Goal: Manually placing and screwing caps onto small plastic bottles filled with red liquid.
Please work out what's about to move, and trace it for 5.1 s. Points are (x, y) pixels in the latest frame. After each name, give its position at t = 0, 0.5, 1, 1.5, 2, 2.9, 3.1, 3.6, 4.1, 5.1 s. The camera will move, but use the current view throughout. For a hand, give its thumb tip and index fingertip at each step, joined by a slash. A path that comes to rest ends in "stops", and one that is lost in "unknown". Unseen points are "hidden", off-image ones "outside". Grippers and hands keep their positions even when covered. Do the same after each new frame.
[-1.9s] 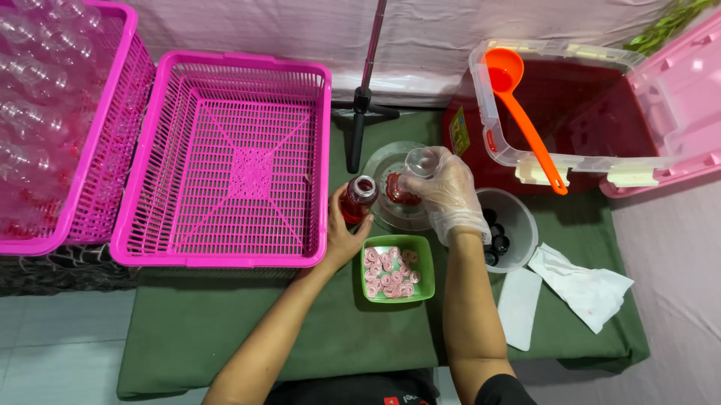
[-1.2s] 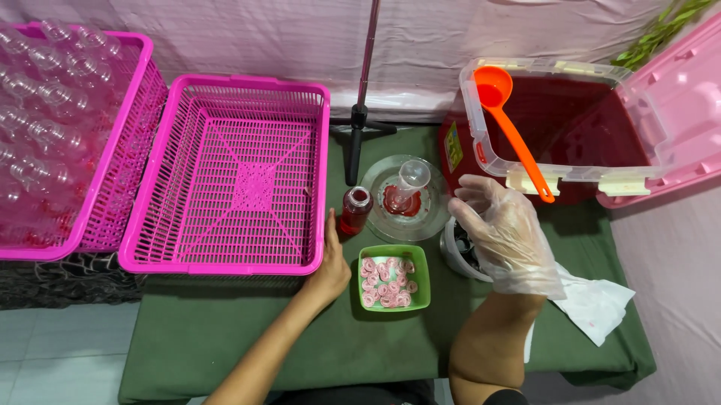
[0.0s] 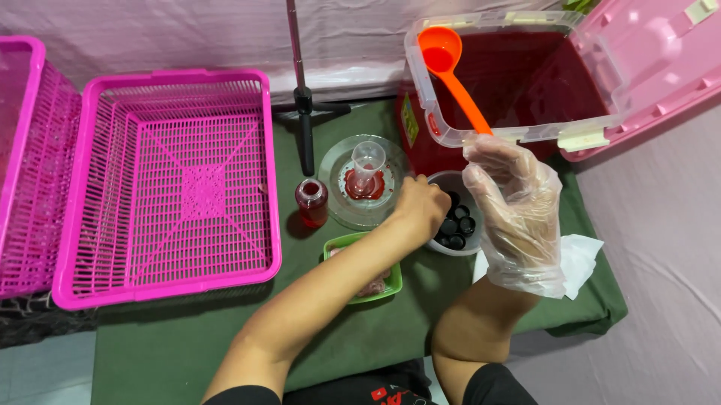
black bottle cap: hidden hidden hidden (424, 209) (284, 179) (304, 187) (307, 188) (303, 189) stops
left hand: (429, 214)/(435, 213) (433, 218)/(434, 218) (444, 226)/(439, 220) (435, 222)/(412, 206) (292, 198)/(278, 171) (308, 204)/(300, 177) (308, 205)/(300, 180) (310, 206)/(299, 179) (310, 204)/(302, 179) (310, 204)/(305, 176)
right hand: (467, 168)/(476, 145) (461, 165)/(472, 144) (464, 165)/(474, 142) (416, 166)/(421, 147) (327, 182)/(321, 171) (330, 197)/(306, 177) (329, 199)/(304, 179) (321, 194)/(298, 180) (306, 188)/(305, 183) (309, 193)/(302, 184)

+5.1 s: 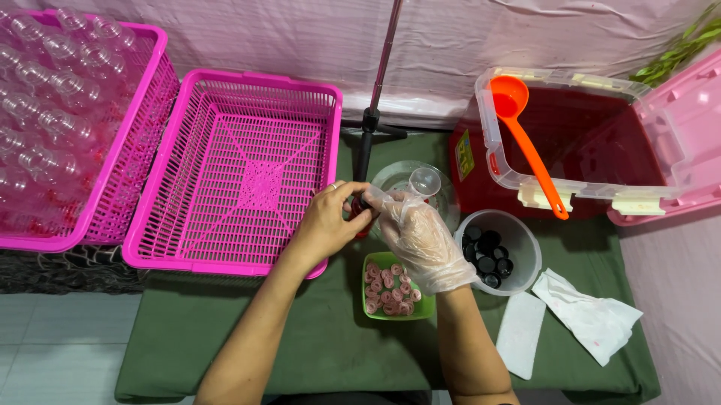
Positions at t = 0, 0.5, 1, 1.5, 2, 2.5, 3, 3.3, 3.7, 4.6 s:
left hand: (368, 215)/(368, 188) (367, 215)/(358, 198) (368, 216)/(366, 187) (365, 214)/(361, 195) (367, 217)/(364, 184) (368, 214)/(363, 195) (366, 213)/(364, 191) (373, 217)/(366, 192) (386, 225)/(386, 202) (403, 271)/(402, 279)
right hand: (374, 204)/(368, 195) (376, 209)/(367, 198) (374, 211)/(363, 198) (372, 218)/(369, 199) (368, 223)/(368, 203) (374, 216)/(369, 204) (380, 227)/(375, 218) (389, 226)/(373, 204) (421, 201)/(414, 193) (417, 205)/(412, 202)

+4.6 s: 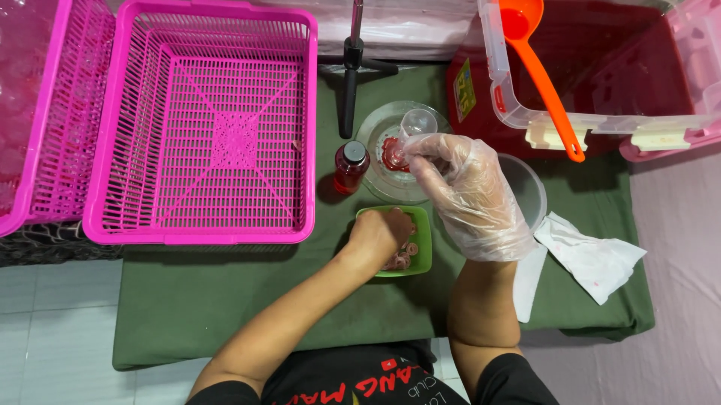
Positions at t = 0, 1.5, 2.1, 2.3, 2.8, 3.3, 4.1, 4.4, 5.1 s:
round pink sticker: hidden hidden hidden hidden hidden (358, 166) (356, 161) (355, 159) (337, 145)
left hand: (399, 225)/(397, 233) (397, 233)/(392, 241) (387, 234)/(387, 231) (386, 226)/(385, 222) (359, 187)/(356, 183) (353, 167)/(356, 160) (351, 161)/(350, 150) (350, 159)/(349, 148) (342, 155)/(338, 131)
right hand: (409, 157)/(403, 155) (401, 160)/(398, 158) (401, 161)/(396, 158) (400, 161)/(395, 158) (389, 170)/(385, 160) (364, 175)/(360, 161) stops

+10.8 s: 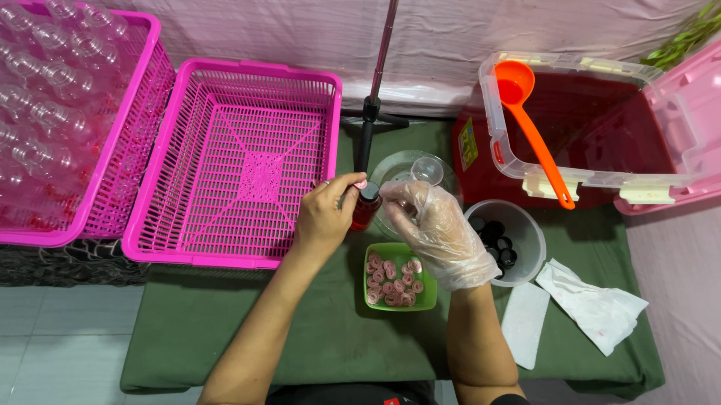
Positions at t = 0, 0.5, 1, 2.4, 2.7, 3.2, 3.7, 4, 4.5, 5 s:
round pink sticker: (360, 183) (362, 182) (365, 183) (373, 191) (374, 192) (373, 191) stops
left hand: (354, 189)/(363, 179) (355, 190)/(364, 180) (360, 192)/(367, 183) (373, 203)/(373, 189) (372, 201)/(372, 187) (370, 203)/(373, 187) (365, 211)/(363, 180) (365, 213)/(363, 182) (367, 222)/(361, 181) (363, 223)/(363, 180)
right hand: (386, 206)/(379, 196) (384, 207)/(377, 196) (385, 206)/(379, 195) (382, 201)/(379, 190) (380, 202)/(378, 192) (380, 201)/(378, 190) (361, 184)/(369, 180) (356, 181)/(362, 183) (357, 175)/(363, 184) (364, 180)/(367, 193)

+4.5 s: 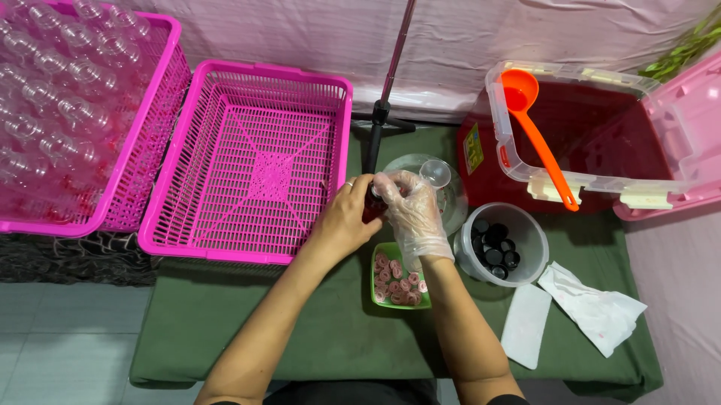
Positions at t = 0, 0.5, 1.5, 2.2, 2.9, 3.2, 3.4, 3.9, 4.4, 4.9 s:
small bottle of red liquid: (373, 204) (374, 204) (307, 151) (215, 101) (208, 74) (207, 70) (195, 84) (182, 65) (189, 64) (195, 66)
black bottle cap: (375, 191) (378, 192) (307, 122) (207, 82) (200, 56) (198, 54) (185, 51) (178, 45) (183, 41) (181, 32)
round pink sticker: (375, 189) (378, 190) (313, 118) (211, 80) (202, 54) (201, 51) (188, 50) (180, 44) (184, 39) (179, 28)
empty clear plastic bottle: hidden hidden hidden hidden hidden hidden hidden hidden (33, 9) (117, 27)
left hand: (377, 220)/(373, 180) (373, 221)/(374, 180) (322, 166)/(310, 125) (240, 113)/(213, 88) (228, 87)/(200, 63) (223, 84)/(194, 60) (157, 41)/(122, 20) (130, 43)/(79, 28) (106, 10)/outside outside
right hand: (370, 173)/(375, 183) (376, 179)/(378, 191) (289, 155)/(304, 121) (218, 82)/(212, 92) (224, 66)/(220, 74) (204, 65)/(213, 73) (195, 67)/(207, 55) (172, 73)/(176, 56) (177, 70)/(180, 53) (174, 104)/(211, 41)

